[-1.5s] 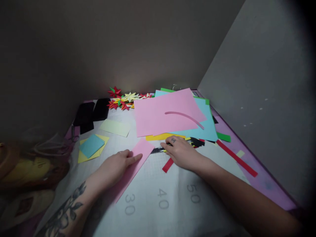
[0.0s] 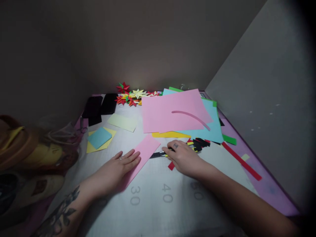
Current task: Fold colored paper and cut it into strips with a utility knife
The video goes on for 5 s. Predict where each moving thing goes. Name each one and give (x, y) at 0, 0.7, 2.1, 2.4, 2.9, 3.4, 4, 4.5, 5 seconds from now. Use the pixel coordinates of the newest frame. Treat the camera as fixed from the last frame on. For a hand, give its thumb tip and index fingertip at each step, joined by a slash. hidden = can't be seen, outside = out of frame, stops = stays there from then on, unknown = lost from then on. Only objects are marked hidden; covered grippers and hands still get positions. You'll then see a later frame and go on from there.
folded pink paper: (138, 158) (139, 157) (138, 158) (138, 159) (139, 156) (145, 149) stops
black and yellow utility knife: (175, 151) (173, 159) (160, 169) (153, 178) (186, 144) (189, 143) (189, 145) stops
left hand: (123, 174)/(142, 160) (126, 173)/(142, 160) (126, 175)/(142, 161) (127, 170)/(142, 161) (139, 167)/(139, 150) (148, 158)/(146, 149) (141, 155)/(141, 140) (144, 156)/(145, 142) (146, 158)/(145, 145)
right hand: (171, 154)/(163, 150) (168, 162)/(161, 156) (154, 175)/(146, 171) (150, 183)/(143, 178) (182, 148)/(173, 142) (182, 145)/(177, 139) (182, 147)/(177, 140) stops

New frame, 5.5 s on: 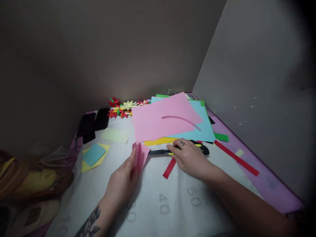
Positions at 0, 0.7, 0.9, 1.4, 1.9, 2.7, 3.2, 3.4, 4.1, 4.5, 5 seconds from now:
folded pink paper: (138, 161) (125, 166) (120, 173) (122, 171) (123, 170) (123, 169) (122, 169) (122, 170) (125, 170) (126, 169) (125, 172)
black and yellow utility knife: (179, 151) (180, 148) (180, 148) (179, 151) (177, 153) (170, 157) (170, 161) (169, 161) (167, 162) (163, 163) (161, 168)
left hand: (135, 168)/(137, 150) (118, 170)/(119, 147) (119, 163)/(124, 143) (134, 173)/(141, 165) (133, 174)/(141, 167) (129, 171)/(139, 164) (130, 171)/(140, 164) (127, 173)/(136, 167) (122, 173)/(125, 169) (122, 174)/(128, 173) (121, 174)/(125, 170)
right hand: (174, 153)/(168, 147) (177, 149)/(171, 143) (176, 149)/(170, 143) (175, 153)/(169, 149) (173, 155)/(167, 151) (166, 161)/(159, 157) (167, 164)/(158, 159) (167, 164)/(159, 160) (166, 163)/(157, 159) (160, 166)/(152, 162) (157, 171)/(149, 165)

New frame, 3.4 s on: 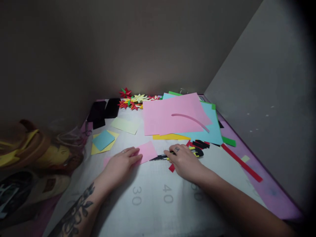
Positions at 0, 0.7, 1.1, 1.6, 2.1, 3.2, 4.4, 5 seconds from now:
black and yellow utility knife: (176, 155) (174, 156) (170, 157) (168, 161) (162, 163) (152, 167) (136, 183) (152, 175)
left hand: (135, 161)/(143, 157) (131, 159)/(133, 157) (131, 160)/(135, 161) (130, 161)/(133, 158) (130, 162)/(133, 160) (123, 174)/(132, 160) (126, 168)/(130, 157) (116, 167)/(134, 157)
right hand: (173, 158)/(166, 153) (172, 157)/(164, 152) (167, 159)/(159, 154) (164, 163)/(156, 157) (158, 166)/(150, 160) (148, 171)/(141, 165) (134, 191)/(128, 181) (148, 176)/(141, 170)

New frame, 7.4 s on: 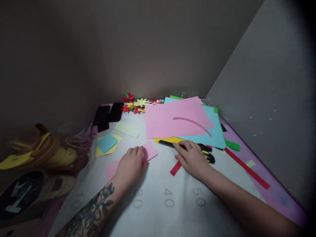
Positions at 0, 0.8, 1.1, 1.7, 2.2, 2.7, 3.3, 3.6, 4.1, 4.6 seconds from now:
black and yellow utility knife: (187, 150) (187, 149) (187, 149) (185, 150) (186, 151) (187, 151) (184, 151) (180, 151) (178, 151) (182, 157)
right hand: (178, 153)/(174, 145) (165, 159)/(163, 159) (164, 160)/(158, 155) (180, 152)/(176, 148) (181, 152)/(177, 149) (182, 152)/(178, 150) (179, 153)/(175, 153) (172, 154)/(169, 153) (170, 156)/(166, 154) (177, 160)/(170, 159)

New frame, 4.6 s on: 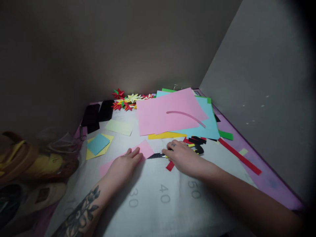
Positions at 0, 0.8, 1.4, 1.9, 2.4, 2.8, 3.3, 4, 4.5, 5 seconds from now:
black and yellow utility knife: (176, 153) (174, 166) (170, 169) (166, 172) (178, 168) (188, 165) (187, 167) (165, 173) (188, 170) (188, 170)
left hand: (131, 163)/(143, 156) (133, 160)/(136, 151) (131, 165)/(137, 157) (130, 167)/(135, 156) (123, 168)/(128, 169) (120, 168)/(128, 167) (120, 167)/(128, 167) (122, 169)/(127, 170) stops
right hand: (172, 156)/(165, 155) (169, 167)/(161, 160) (165, 171)/(157, 163) (160, 175)/(152, 166) (172, 168)/(167, 159) (180, 164)/(175, 156) (179, 167)/(173, 158) (159, 174)/(153, 166) (181, 169)/(175, 160) (181, 167)/(175, 159)

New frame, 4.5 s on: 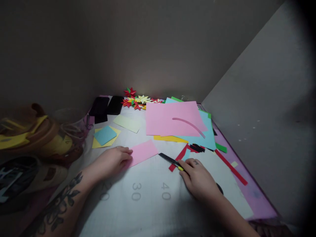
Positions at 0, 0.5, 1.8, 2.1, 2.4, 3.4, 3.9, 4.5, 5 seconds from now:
black and yellow utility knife: (190, 171) (190, 171) (164, 172) (162, 166) (161, 164) (152, 168) (145, 171) (138, 177) (186, 145)
left hand: (128, 162)/(132, 164) (129, 161)/(132, 164) (128, 161)/(134, 161) (128, 162)/(134, 160) (128, 163)/(134, 160) (128, 164)/(134, 162) (127, 164)/(134, 161) (126, 166)/(134, 161) (130, 160)/(131, 150)
right hand: (183, 170)/(177, 161) (183, 168)/(178, 160) (155, 173)/(149, 165) (155, 169)/(149, 162) (155, 168)/(148, 162) (146, 172)/(140, 166) (140, 175)/(134, 169) (135, 185)/(127, 176) (182, 146)/(175, 141)

